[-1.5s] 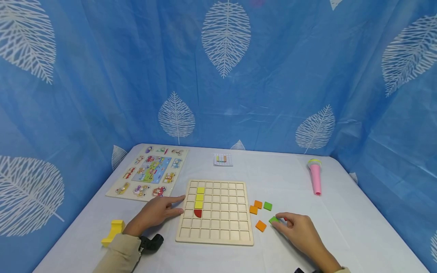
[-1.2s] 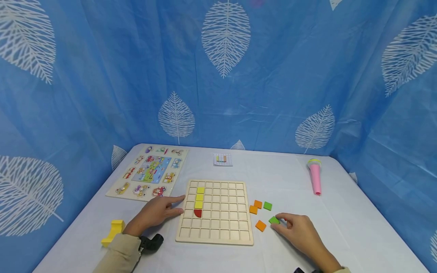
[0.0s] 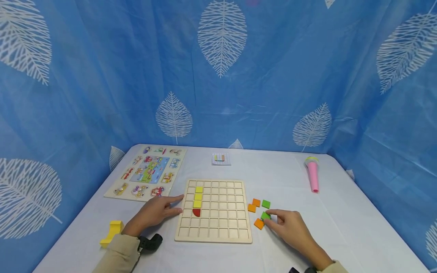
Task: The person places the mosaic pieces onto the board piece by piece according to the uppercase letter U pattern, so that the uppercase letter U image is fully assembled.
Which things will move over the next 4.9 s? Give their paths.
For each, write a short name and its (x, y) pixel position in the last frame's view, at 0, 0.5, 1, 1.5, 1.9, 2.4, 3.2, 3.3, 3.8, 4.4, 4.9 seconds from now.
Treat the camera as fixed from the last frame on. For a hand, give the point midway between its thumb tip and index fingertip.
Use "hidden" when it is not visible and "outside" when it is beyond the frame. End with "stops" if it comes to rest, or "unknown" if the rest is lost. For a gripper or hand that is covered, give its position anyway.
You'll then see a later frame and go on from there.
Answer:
green square tile: (266, 217) (257, 215) (244, 211) (224, 215) (214, 215) (205, 213) stops
right hand: (266, 219) (257, 217) (244, 214) (223, 218) (213, 218) (204, 215) (204, 214) (205, 214) (212, 215) (235, 212) (254, 205)

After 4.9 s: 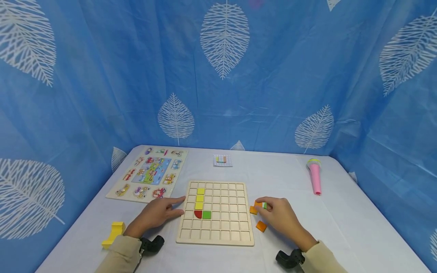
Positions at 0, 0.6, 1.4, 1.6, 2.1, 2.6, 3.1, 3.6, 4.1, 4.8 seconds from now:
green square tile: (266, 206) (268, 205) (268, 206) (268, 206) (269, 205) (268, 203) (260, 204) (253, 207) (242, 210) (229, 213)
right hand: (256, 207) (268, 207) (270, 209) (271, 209) (271, 208) (270, 206) (263, 207) (254, 210) (243, 213) (230, 215)

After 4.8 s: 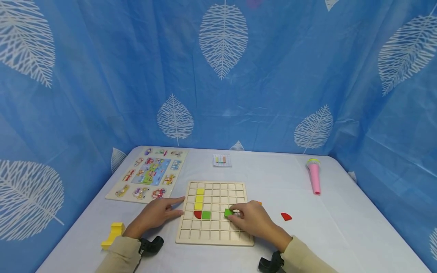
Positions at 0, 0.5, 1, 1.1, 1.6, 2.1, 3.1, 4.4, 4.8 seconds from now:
green square tile: (229, 213) (218, 214) stops
right hand: (229, 215) (218, 216) (216, 217) (216, 217) (216, 217) (228, 213) (281, 220) (289, 219) (283, 216)

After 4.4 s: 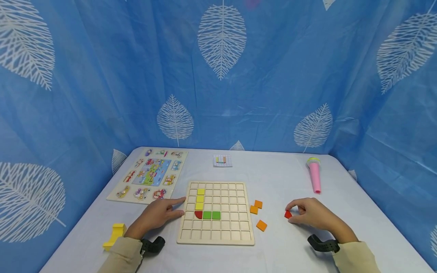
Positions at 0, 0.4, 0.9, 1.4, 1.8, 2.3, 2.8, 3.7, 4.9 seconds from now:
red quarter-circle tile: (288, 215) (283, 210) (275, 209) (261, 213) (251, 218) (240, 217) (233, 216) (225, 215) (225, 215)
right hand: (289, 218) (284, 215) (276, 212) (261, 217) (251, 223) (240, 222) (232, 221) (225, 220) (232, 213)

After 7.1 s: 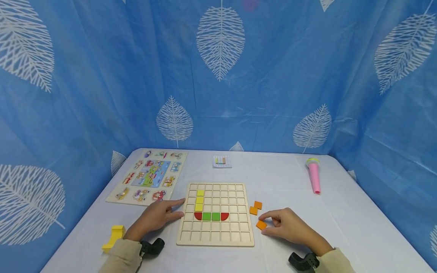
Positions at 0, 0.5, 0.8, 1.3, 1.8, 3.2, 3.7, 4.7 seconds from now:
orange square tile: (261, 225) (261, 222) (261, 221) (258, 218) (250, 215) (226, 208) stops
right hand: (262, 228) (264, 226) (264, 225) (260, 221) (252, 218) (228, 209) (227, 209) (255, 206)

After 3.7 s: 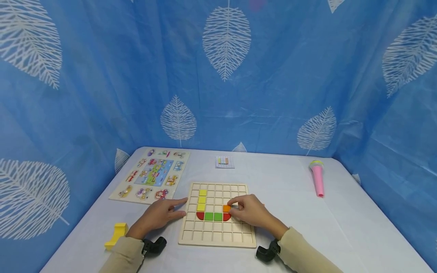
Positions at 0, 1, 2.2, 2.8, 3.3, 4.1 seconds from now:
right hand: (229, 210) (258, 208) (265, 210) (265, 209) (266, 208) (257, 207)

